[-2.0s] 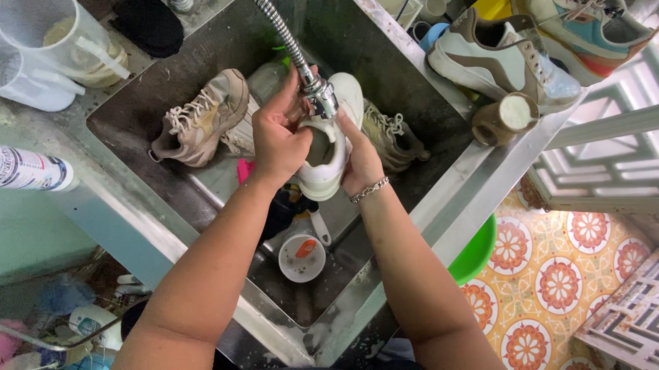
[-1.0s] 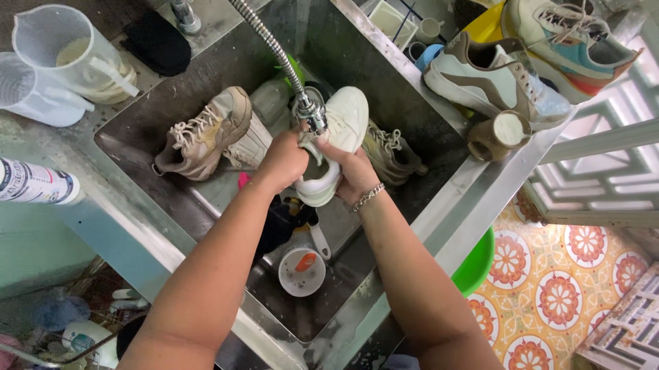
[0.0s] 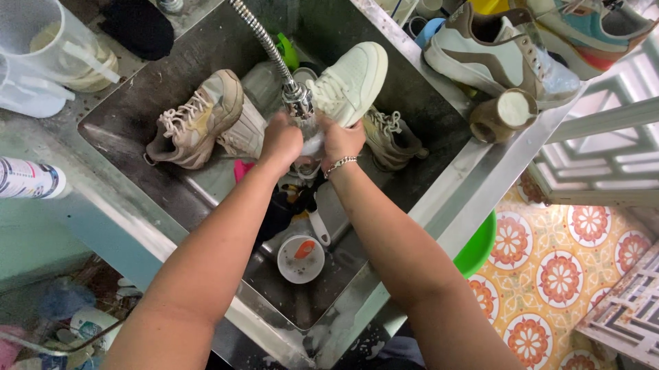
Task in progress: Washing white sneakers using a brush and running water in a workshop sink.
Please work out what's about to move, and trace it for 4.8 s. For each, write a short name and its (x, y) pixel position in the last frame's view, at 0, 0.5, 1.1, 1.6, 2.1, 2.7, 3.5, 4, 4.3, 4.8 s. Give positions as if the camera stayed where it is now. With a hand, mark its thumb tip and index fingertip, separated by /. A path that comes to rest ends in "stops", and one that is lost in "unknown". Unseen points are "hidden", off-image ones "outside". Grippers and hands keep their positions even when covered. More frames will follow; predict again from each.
white sneaker: (343, 95) (358, 93) (375, 84) (395, 68) (357, 129) (375, 100) (364, 108) (352, 119) (350, 120) (362, 101)
flexible chrome faucet sprayer: (298, 100) (298, 100) (298, 100) (298, 100) (296, 97) (317, 88) (323, 84) stops
left hand: (292, 132)/(296, 121) (309, 132)/(300, 114) (322, 112)/(312, 132) (323, 117)/(344, 111) (289, 111)/(292, 91) (316, 103)/(323, 77) (315, 103)/(315, 72) (314, 100)/(316, 71) (314, 102)/(316, 72) (316, 103)/(318, 77)
right hand: (320, 114)/(339, 109) (326, 105)/(351, 99) (343, 95)/(371, 90) (361, 89)/(405, 79) (353, 113)/(393, 98) (359, 112)/(370, 106) (353, 113)/(352, 110) (347, 113)/(338, 117) (343, 117)/(335, 120) (344, 116)/(350, 107)

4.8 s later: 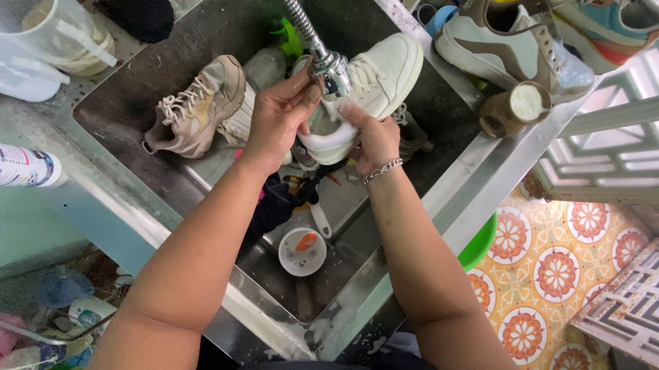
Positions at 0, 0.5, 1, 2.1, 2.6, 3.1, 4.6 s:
white sneaker: (366, 92) (351, 120) (355, 112) (375, 93) (375, 94) (386, 85) (386, 89)
flexible chrome faucet sprayer: (332, 74) (330, 75) (328, 75) (328, 74) (329, 73) (328, 71) (319, 81)
left hand: (318, 93)/(321, 66) (315, 92)/(315, 61) (315, 92)/(316, 61) (313, 90)/(315, 59) (314, 92)/(315, 61) (315, 92)/(316, 62) (319, 111)/(323, 80)
right hand: (347, 108)/(353, 99) (345, 115)/(337, 117) (342, 117)/(345, 106) (357, 103)/(361, 96) (349, 112)/(359, 102) (359, 109)/(377, 96) (346, 112)/(371, 95)

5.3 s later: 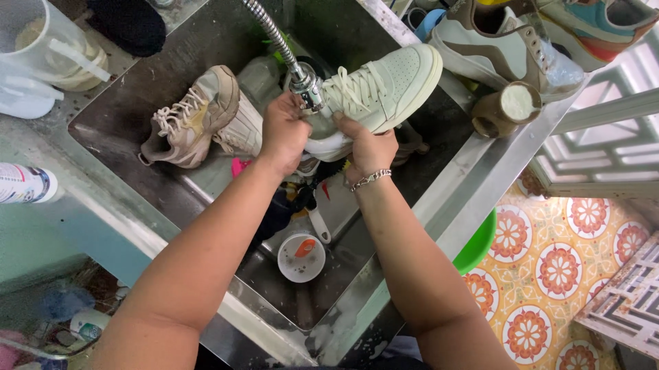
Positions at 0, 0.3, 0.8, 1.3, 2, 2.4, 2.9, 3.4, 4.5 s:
white sneaker: (375, 98) (373, 95) (369, 107) (372, 110) (389, 83) (348, 123) (376, 84) (362, 136) (458, 268)
left hand: (310, 129)/(315, 107) (305, 125)/(302, 102) (298, 123)/(303, 107) (305, 109)/(306, 113) (316, 123)/(317, 90) (242, 77)/(246, 56) outside (258, 187)/(283, 161) (433, 284)/(428, 221)
right hand: (338, 117)/(361, 104) (335, 110)/(358, 100) (331, 106)/(351, 104) (338, 111)/(351, 104) (348, 104)/(379, 87) (366, 99)/(384, 81) (362, 98)/(406, 76) (325, 162)/(337, 139) (468, 294)/(452, 278)

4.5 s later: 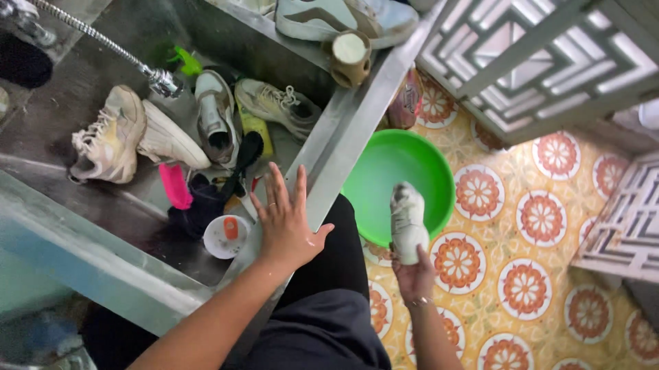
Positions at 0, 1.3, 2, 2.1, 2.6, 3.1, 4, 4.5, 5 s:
white and brown laceless sneaker: (215, 115) (215, 115) (227, 124) (229, 123) (202, 151) (133, 156) (101, 118) (182, 164) (202, 226)
left hand: (332, 225)/(301, 164) (343, 217)/(309, 160) (183, 273)/(182, 262) (181, 272)/(181, 261) (189, 215)/(183, 203) (119, 185)/(158, 161) (92, 165)/(100, 137) (132, 166)/(189, 159) (189, 276)/(154, 233)
right hand: (421, 245)/(407, 235) (401, 158)/(405, 148) (234, 171)/(235, 152) (241, 174)/(241, 156) (206, 172)/(214, 160) (203, 224)/(194, 210) (179, 187)/(169, 163) (191, 141)/(186, 134) (214, 182)/(201, 185)

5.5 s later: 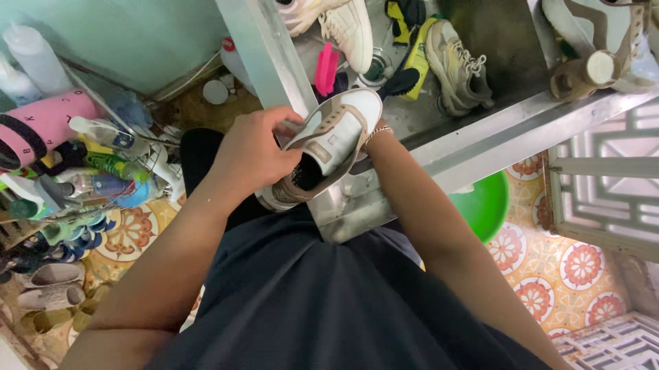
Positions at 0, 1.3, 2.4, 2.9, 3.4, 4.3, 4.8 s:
white and brown laceless sneaker: (324, 146) (324, 157) (327, 175) (337, 181) (343, 177) stops
orange-handled scrub brush: hidden (361, 156) (390, 194) (377, 208) (397, 189) (389, 186) (371, 198)
left hand: (298, 150)/(301, 122) (307, 203)/(306, 174) (343, 170)/(350, 166) (333, 179)/(361, 177) (324, 169)/(358, 170) (315, 163)/(353, 164) (317, 165)/(357, 166)
right hand: (348, 154)/(350, 135) (366, 167)/(369, 147) (378, 201)/(390, 186) (365, 208)/(376, 193) (375, 196)/(386, 183) (364, 199)/(376, 181) (368, 200)/(372, 191)

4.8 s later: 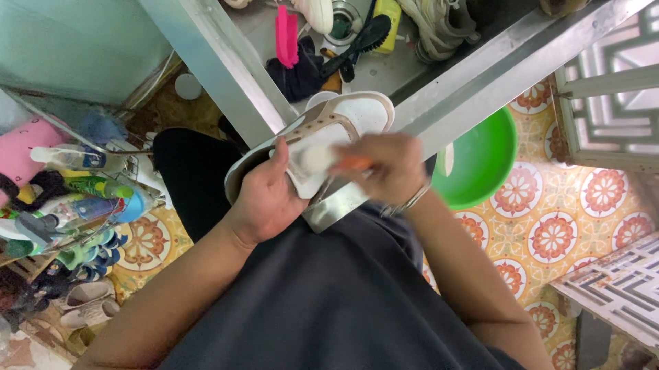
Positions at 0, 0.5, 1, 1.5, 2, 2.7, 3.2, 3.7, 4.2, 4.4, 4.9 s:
orange-handled scrub brush: (340, 161) (324, 171) (361, 131) (344, 151) (318, 170) (341, 155) (361, 146) (394, 139) (363, 172) (349, 179) (356, 164)
left hand: (280, 139)/(325, 132) (279, 134)/(323, 132) (278, 135)/(322, 127) (274, 131)/(323, 126) (275, 128)/(325, 127) (276, 133)/(323, 128) (311, 164)/(337, 157) (339, 200)/(354, 177) (327, 207)/(339, 196) (311, 177)/(335, 169) (302, 147)/(340, 141)
right hand: (342, 165)/(343, 155) (322, 171)/(330, 151) (342, 144)/(344, 137) (338, 158)/(341, 143) (323, 171)/(323, 160) (344, 158)/(348, 144) (359, 146)/(373, 136) (375, 152)/(375, 150) (357, 178)/(365, 160) (345, 179)/(356, 160) (341, 175)/(349, 156)

